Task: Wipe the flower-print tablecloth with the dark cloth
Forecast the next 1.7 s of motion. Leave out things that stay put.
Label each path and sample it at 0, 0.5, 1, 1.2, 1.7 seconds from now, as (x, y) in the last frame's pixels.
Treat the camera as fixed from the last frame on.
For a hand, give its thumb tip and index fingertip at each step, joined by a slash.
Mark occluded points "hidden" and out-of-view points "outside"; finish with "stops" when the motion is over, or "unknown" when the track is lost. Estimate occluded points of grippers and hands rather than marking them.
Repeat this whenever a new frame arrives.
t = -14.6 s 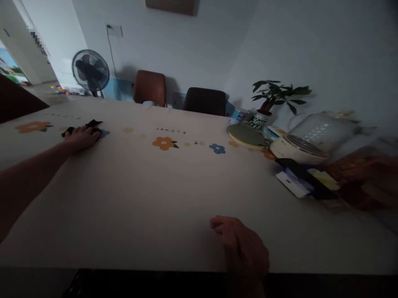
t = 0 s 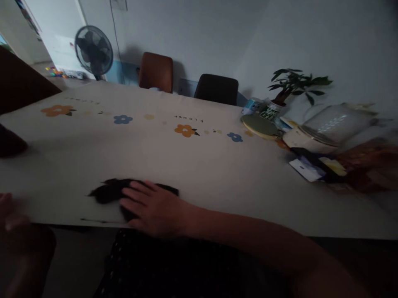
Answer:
dark cloth: (132, 197) (278, 192) (245, 170) (192, 160) (161, 178)
right hand: (128, 225)/(123, 201) (284, 208)/(274, 196) (241, 188)/(231, 182) (182, 172)/(182, 160) (202, 139)/(177, 144)

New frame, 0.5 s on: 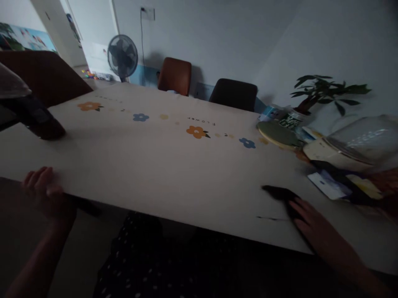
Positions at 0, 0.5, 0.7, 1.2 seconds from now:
dark cloth: (291, 205) (256, 178) (201, 160) (170, 172)
left hand: (53, 187)/(55, 169) (59, 186)/(55, 170) (71, 187)/(66, 171) (107, 175)/(106, 154)
right hand: (296, 223)/(287, 210) (249, 195)/(240, 189) (190, 170)/(192, 160) (212, 140)/(188, 142)

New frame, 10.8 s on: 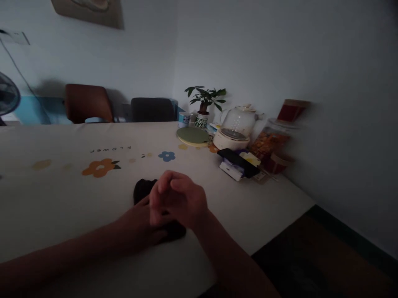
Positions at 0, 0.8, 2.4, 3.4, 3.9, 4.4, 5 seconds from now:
dark cloth: (157, 212) (86, 244) outside outside hidden hidden outside
left hand: (161, 227)/(176, 219) (96, 257)/(119, 234) (22, 237)/(49, 213) outside/(7, 172) unknown
right hand: (172, 180)/(163, 189) (156, 180)/(153, 190) (147, 190)/(147, 201) (141, 193)/(142, 204) (146, 185)/(148, 195) (141, 193)/(145, 203) (136, 201)/(140, 213)

